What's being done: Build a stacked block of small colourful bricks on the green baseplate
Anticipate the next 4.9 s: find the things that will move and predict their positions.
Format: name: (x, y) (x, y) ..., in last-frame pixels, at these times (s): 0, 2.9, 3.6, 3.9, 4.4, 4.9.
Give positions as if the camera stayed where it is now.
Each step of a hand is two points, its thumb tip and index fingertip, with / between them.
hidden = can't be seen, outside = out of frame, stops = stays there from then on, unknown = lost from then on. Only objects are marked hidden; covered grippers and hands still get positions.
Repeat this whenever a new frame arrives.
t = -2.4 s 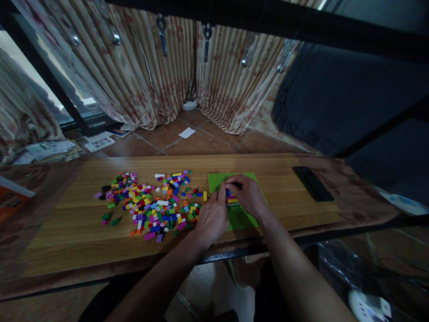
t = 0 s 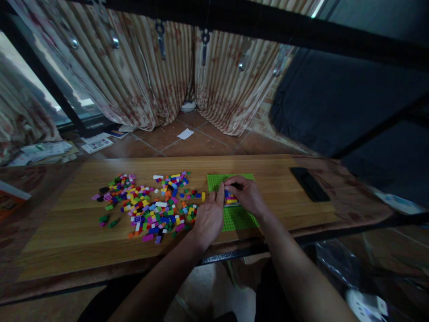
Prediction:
pile of small colourful bricks: (153, 207) (153, 207) (153, 207) (153, 207) (141, 206) (140, 203)
right hand: (225, 187)/(225, 187) (240, 170)/(233, 179) (179, 214)/(192, 189) (175, 207)/(189, 187) (138, 247)/(147, 204) (153, 220)/(158, 193)

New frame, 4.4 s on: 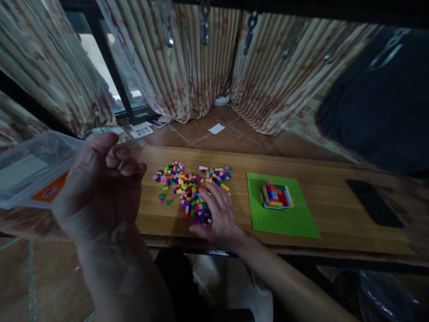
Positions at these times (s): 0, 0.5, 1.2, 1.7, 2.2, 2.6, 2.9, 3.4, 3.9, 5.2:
long white brick: hidden hidden (209, 189) (217, 179) (248, 180) (281, 177) (277, 179) (270, 181) (268, 182) (269, 185)
left hand: (97, 149)/(112, 141) (111, 150)/(121, 141) (173, 159)/(170, 160) (216, 172)/(214, 172) (248, 179)/(246, 176) (259, 188)/(256, 176) (265, 195)/(264, 180) (267, 196)/(267, 180) (266, 198)/(270, 180) (265, 203)/(271, 186)
right hand: (192, 225)/(200, 190) (201, 205)/(206, 181) (212, 192)/(212, 189) (221, 183)/(218, 182) (256, 180)/(249, 179) (290, 178)/(285, 179) (285, 181)/(280, 181) (278, 182)/(275, 183) (271, 188)/(268, 186) (273, 190)/(269, 186)

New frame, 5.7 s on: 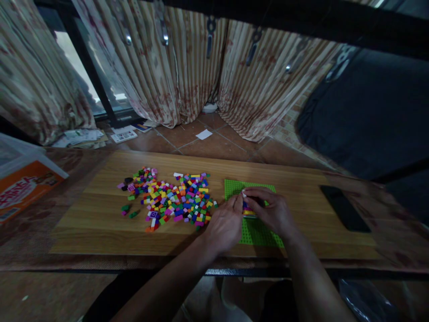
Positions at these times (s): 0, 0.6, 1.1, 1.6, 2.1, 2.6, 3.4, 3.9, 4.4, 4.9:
long white brick: (178, 174) (178, 174) (178, 174) (197, 172) (224, 169) (234, 180) (248, 193) stops
left hand: (240, 216)/(245, 197) (241, 217)/(245, 197) (226, 211)/(229, 211) (210, 207)/(216, 203) (216, 206)/(219, 207) (234, 209)/(239, 191) (239, 215)/(243, 194) (239, 215)/(243, 195) (239, 214)/(243, 194) (240, 214)/(251, 197)
right hand: (246, 199)/(243, 195) (246, 199)/(242, 196) (224, 178)/(221, 177) (174, 178)/(176, 180) (222, 164)/(222, 165) (255, 187)/(250, 188) (250, 188)/(244, 190) stops

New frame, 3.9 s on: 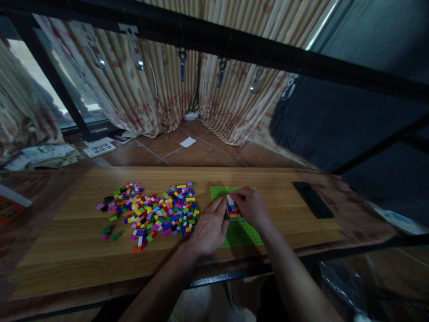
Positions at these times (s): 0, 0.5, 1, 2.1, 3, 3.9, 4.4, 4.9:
long yellow brick: hidden hidden hidden hidden hidden (191, 199) (239, 191) (236, 194)
left hand: (226, 221)/(228, 200) (226, 220)/(228, 200) (227, 220)/(236, 202) (222, 221)/(235, 204) (169, 189)/(172, 182) (189, 196)/(193, 197) (218, 207)/(218, 192) (231, 208)/(230, 193)
right hand: (232, 194)/(229, 196) (236, 193)/(230, 196) (235, 195)/(231, 195) (231, 195)/(228, 196) (200, 200)/(192, 198) (193, 202)/(188, 200) (243, 192)/(239, 193) (241, 194)/(238, 196)

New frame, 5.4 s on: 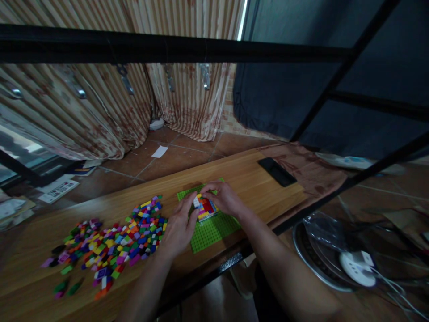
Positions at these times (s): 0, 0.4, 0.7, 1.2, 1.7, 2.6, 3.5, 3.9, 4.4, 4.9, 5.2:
small yellow brick: hidden hidden hidden hidden hidden hidden (166, 205) (165, 209) (158, 212) (160, 214) (162, 213)
small lilac brick: hidden hidden hidden hidden hidden hidden (170, 204) (169, 208) (162, 211) (165, 211) (167, 211)
small white brick: hidden hidden hidden hidden hidden hidden (175, 204) (173, 207) (166, 212) (169, 212) (170, 212)
left hand: (198, 210)/(197, 194) (198, 210)/(199, 196) (199, 211)/(199, 195) (143, 208)/(146, 197) (150, 216)/(155, 206) (149, 222)/(155, 216) (172, 210)/(166, 198) (172, 211)/(173, 207) (166, 215)/(165, 211) (170, 215)/(170, 212) (171, 215)/(170, 212)
right hand: (202, 194)/(199, 197) (202, 194)/(198, 197) (202, 196)/(199, 198) (209, 191)/(205, 193) (208, 192)/(205, 195) (209, 193)/(206, 195) (174, 212)/(172, 204) (171, 213)/(173, 208) (179, 208)/(179, 205) (204, 198)/(200, 199) (201, 199)/(199, 205)

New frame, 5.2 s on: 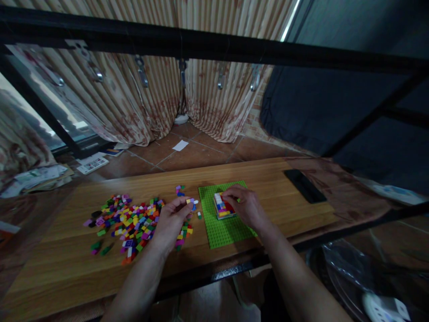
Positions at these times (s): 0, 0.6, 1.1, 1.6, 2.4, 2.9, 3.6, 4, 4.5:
small yellow brick: (188, 201) (188, 202) (189, 201) (191, 203) (198, 205) (195, 203) (186, 203) (189, 205) (190, 206)
small lilac brick: (192, 200) (192, 201) (193, 201) (194, 202) (203, 204) (225, 192) (230, 196) (223, 197) (222, 198)
left hand: (197, 204)/(195, 202) (197, 204)/(195, 202) (198, 204)/(195, 203) (198, 206)/(196, 203) (207, 209)/(206, 206) (202, 207)/(201, 202) (197, 202)/(195, 207) (202, 204)/(200, 211) (202, 205)/(199, 211)
right hand: (225, 196)/(221, 201) (228, 193)/(226, 193) (221, 194)/(221, 192) (220, 194)/(221, 193) (204, 206)/(204, 211) (229, 193)/(229, 197) (230, 194)/(230, 196) (227, 198)/(222, 198) (226, 199)/(219, 198)

